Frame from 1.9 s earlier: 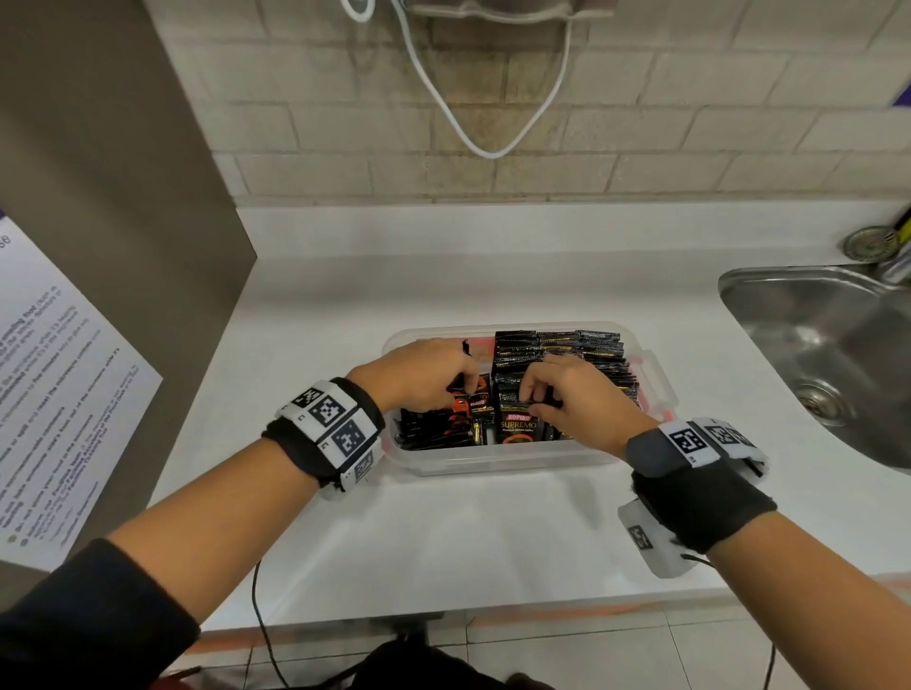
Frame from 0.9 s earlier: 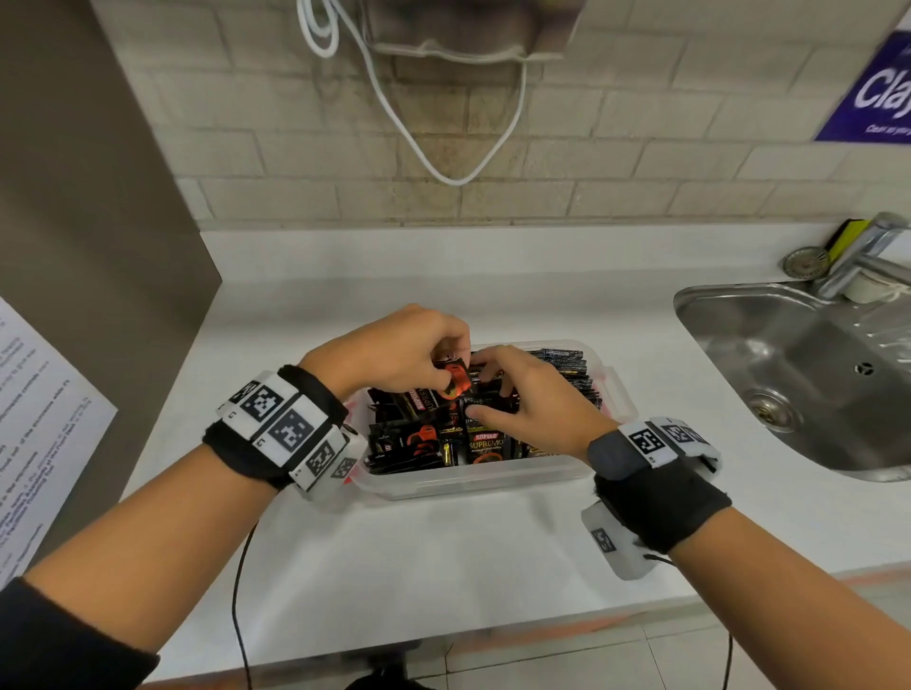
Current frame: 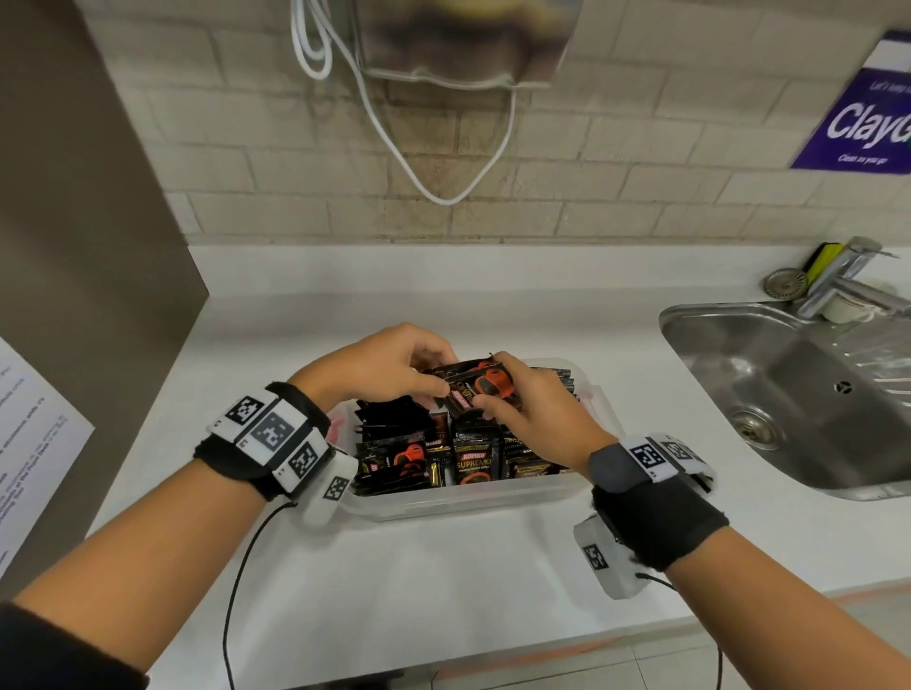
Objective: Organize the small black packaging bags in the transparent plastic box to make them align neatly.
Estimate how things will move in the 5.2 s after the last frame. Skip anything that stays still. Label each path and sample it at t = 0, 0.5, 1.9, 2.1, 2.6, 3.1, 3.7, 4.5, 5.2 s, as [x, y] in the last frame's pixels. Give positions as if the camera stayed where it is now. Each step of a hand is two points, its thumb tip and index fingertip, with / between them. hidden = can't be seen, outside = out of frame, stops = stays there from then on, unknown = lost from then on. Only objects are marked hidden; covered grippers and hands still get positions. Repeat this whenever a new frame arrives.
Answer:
black coffee sachet: [475, 384] [472, 377] [471, 454] [478, 461] [478, 465] [476, 463] [476, 463] hidden hidden
black coffee sachet: hidden [460, 359] [498, 355] [496, 359] [494, 363] [494, 367] [476, 380] [468, 464] [478, 467]
black coffee sachet: hidden hidden [520, 378] [518, 383] [515, 390] [510, 393] [520, 389] [521, 410] [515, 408]
left hand: [449, 389]/[456, 384] [459, 387]/[440, 375] [463, 447]/[466, 425] [470, 455]/[468, 433] [485, 451]/[471, 425] [471, 370]/[479, 359] [472, 367]/[482, 347] [467, 448]/[471, 437] [504, 437]/[486, 396]
right hand: [473, 395]/[482, 383] [480, 396]/[482, 354] [505, 376]/[533, 374] [503, 383]/[530, 379] [500, 393]/[522, 386] [496, 393]/[513, 386] [500, 389]/[505, 379] [517, 412]/[517, 399] [514, 406]/[526, 395]

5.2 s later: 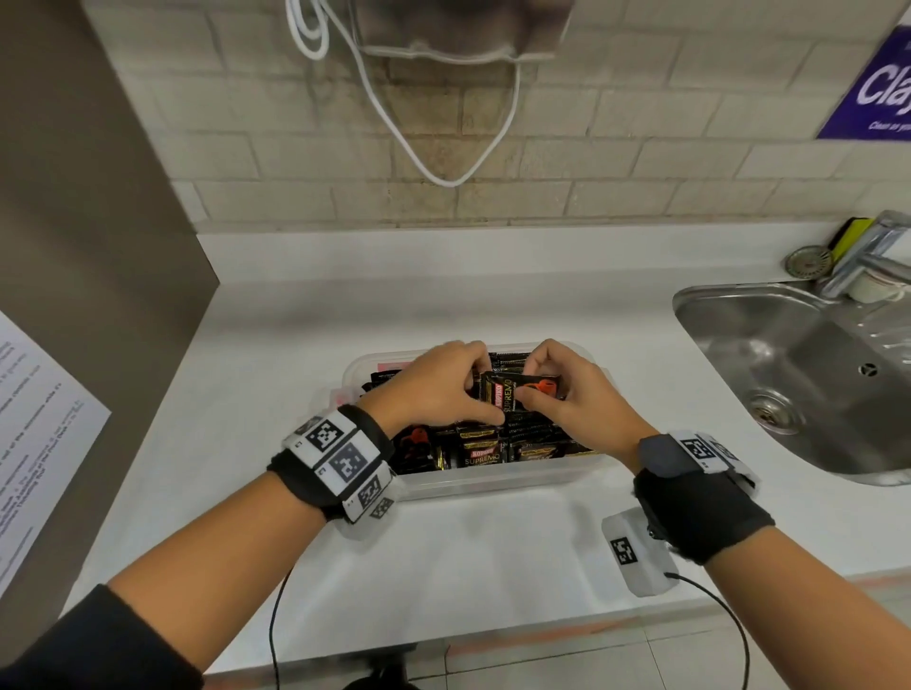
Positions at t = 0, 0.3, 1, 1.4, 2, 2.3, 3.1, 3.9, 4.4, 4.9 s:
black coffee sachet: [518, 391] [510, 372] [489, 423] hidden hidden hidden hidden hidden hidden hidden
left hand: [506, 421]/[489, 380] [487, 362]/[490, 359] [490, 403]/[487, 391] [484, 451]/[477, 439] [510, 415]/[484, 385] [498, 385]/[462, 354] [491, 357]/[463, 362] [464, 360]/[476, 359] [389, 429]/[420, 425] [404, 441]/[402, 426]
right hand: [516, 389]/[529, 378] [506, 399]/[508, 372] [513, 414]/[504, 390] [508, 440]/[501, 382] [510, 442]/[501, 379] [507, 443]/[502, 370] [504, 441]/[499, 366] [498, 443]/[493, 361] [481, 439]/[465, 375] [482, 443]/[466, 380]

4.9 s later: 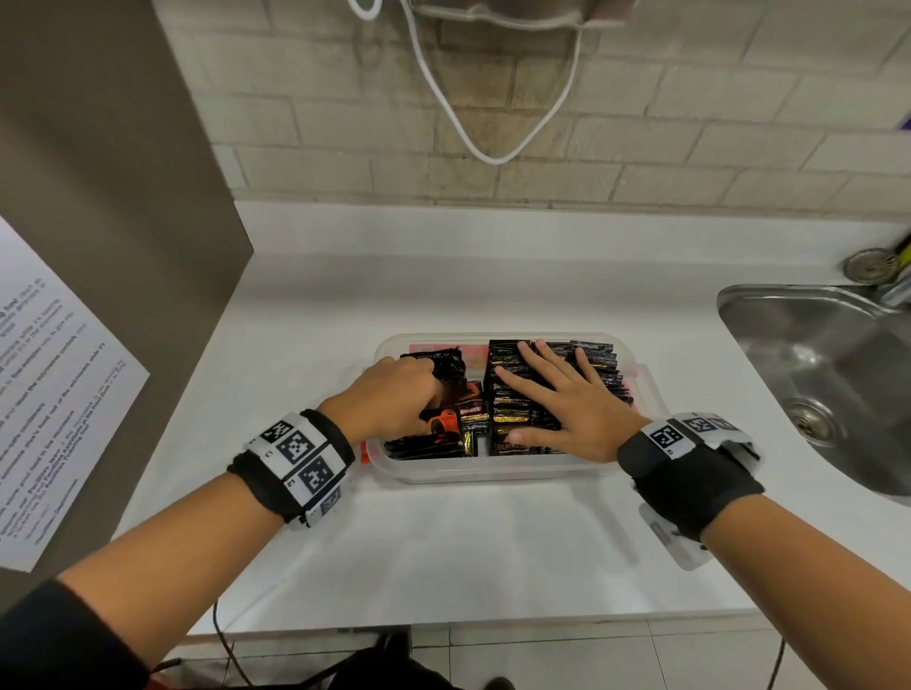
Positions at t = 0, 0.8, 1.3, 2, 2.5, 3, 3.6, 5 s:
black coffee sachet: hidden [471, 358] [510, 377] [512, 401] [522, 427] [524, 444] hidden hidden
black coffee sachet: hidden [475, 379] [531, 388] [563, 391] [561, 415] [572, 432] [576, 440] hidden
left hand: [433, 425]/[432, 409] [456, 378]/[458, 367] [519, 399]/[518, 385] [508, 396]/[510, 370] [529, 448]/[527, 410] [562, 418]/[554, 414] [568, 444]/[560, 434] [419, 396]/[456, 368]
right hand: [514, 433]/[500, 368] [521, 408]/[511, 352] [523, 386]/[517, 359] [575, 380]/[578, 373] [581, 408]/[592, 405] [588, 405]/[584, 401] [593, 438]/[598, 440] [514, 424]/[503, 363]

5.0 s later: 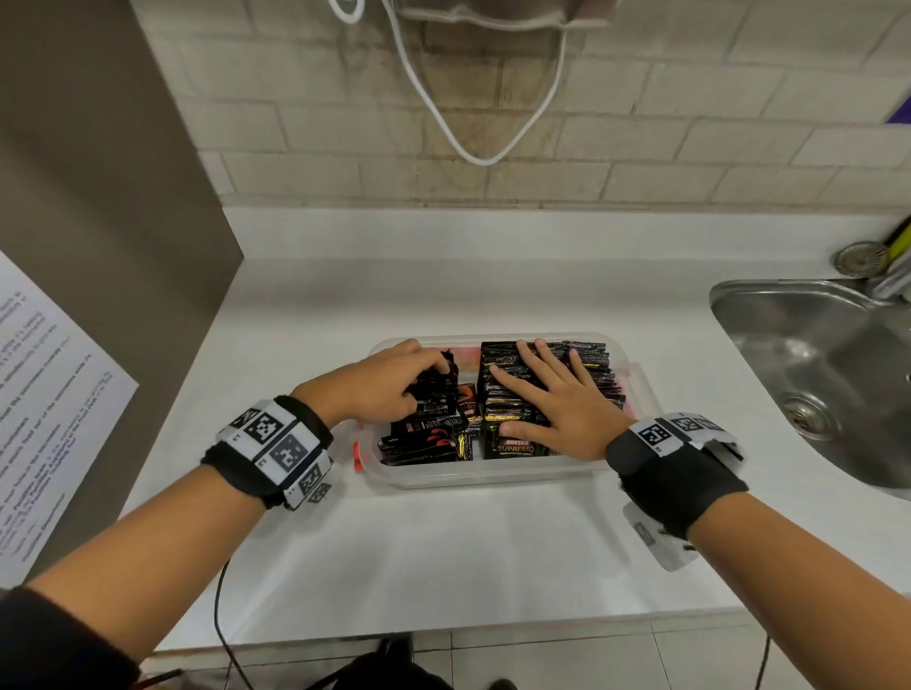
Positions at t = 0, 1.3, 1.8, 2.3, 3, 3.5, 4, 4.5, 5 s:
black coffee sachet: hidden [458, 400] [466, 374] [465, 429] [499, 438] [514, 441] [515, 447] hidden hidden
loose stack of black sachets: [423, 414] [425, 421] [420, 386] [420, 386] [420, 386] [420, 386] [420, 386] [424, 411] [422, 426]
left hand: [411, 400]/[448, 371] [432, 428]/[443, 396] [497, 390]/[474, 373] [485, 387]/[503, 375] [494, 425]/[496, 422] [513, 417]/[500, 399] [500, 375]/[490, 374] [416, 362]/[440, 350] [462, 422]/[472, 375]
right hand: [507, 426]/[495, 365] [506, 422]/[495, 365] [506, 421]/[495, 363] [508, 418]/[497, 362] [517, 400]/[495, 367] [511, 412]/[497, 366] [509, 411]/[497, 366] [506, 422]/[494, 366] [505, 423]/[492, 367]

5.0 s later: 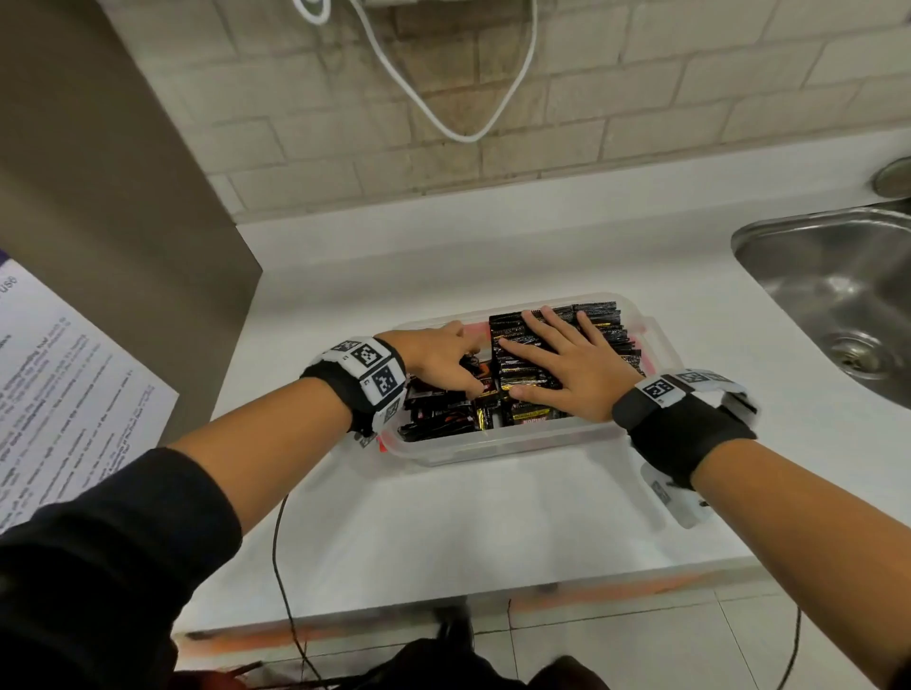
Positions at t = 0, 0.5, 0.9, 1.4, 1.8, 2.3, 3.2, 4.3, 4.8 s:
black coffee sachet: hidden hidden hidden hidden hidden hidden hidden [466, 334] [522, 307]
black coffee sachet: hidden hidden hidden hidden hidden hidden hidden [484, 333] [545, 283]
left hand: [477, 395]/[484, 350] [493, 419]/[480, 368] [488, 426]/[481, 381] [496, 413]/[481, 378] [495, 417]/[485, 364] [488, 404]/[481, 372] [479, 388]/[472, 388] [468, 319]/[471, 313] [514, 288]/[513, 275]
right hand: [517, 389]/[502, 339] [517, 386]/[502, 338] [517, 388]/[501, 338] [516, 387]/[502, 339] [517, 387]/[501, 337] [518, 385]/[503, 338] [517, 384]/[502, 339] [537, 355]/[518, 328] [544, 317]/[550, 272]

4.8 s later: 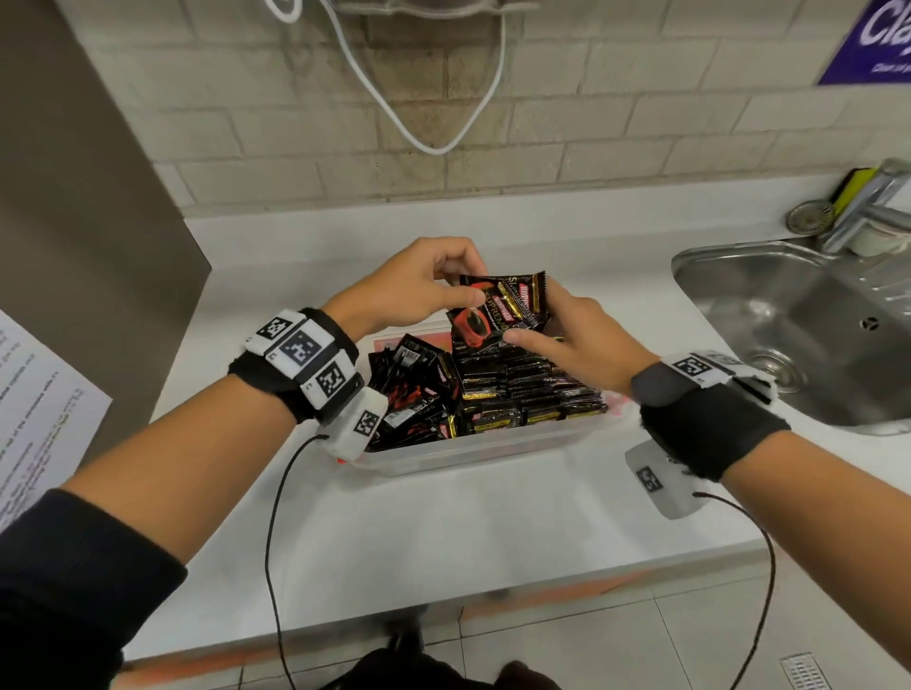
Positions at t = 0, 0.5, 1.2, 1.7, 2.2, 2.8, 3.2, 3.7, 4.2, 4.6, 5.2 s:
black coffee sachet: [487, 319] [497, 335] [502, 353] [487, 373] [497, 414] [496, 414] [493, 418] hidden hidden hidden hidden
black coffee sachet: [510, 296] [521, 301] [518, 307] [538, 305] [534, 321] [521, 332] [524, 335] [539, 365] [548, 401] [541, 413] hidden
black coffee sachet: hidden [539, 347] [541, 356] [552, 345] [547, 360] [537, 370] [543, 368] [590, 354] [598, 361] [594, 380] [580, 400]
left hand: [479, 300]/[480, 287] [491, 309]/[498, 289] [494, 344]/[489, 322] [478, 367]/[478, 342] [496, 426]/[488, 423] [480, 431]/[477, 430] [516, 333]/[517, 301] [531, 350]/[528, 334] [536, 418]/[529, 410] [551, 408]/[542, 405] [539, 415]/[540, 418]
right hand: [508, 329]/[513, 286] [531, 320]/[518, 300] [530, 322]/[520, 307] [550, 318]/[541, 303] [546, 332]/[538, 321] [532, 342]/[526, 334] [532, 346]/[523, 337] [582, 352]/[573, 338] [598, 369]/[583, 334] [602, 377]/[562, 364] [585, 410]/[582, 404]

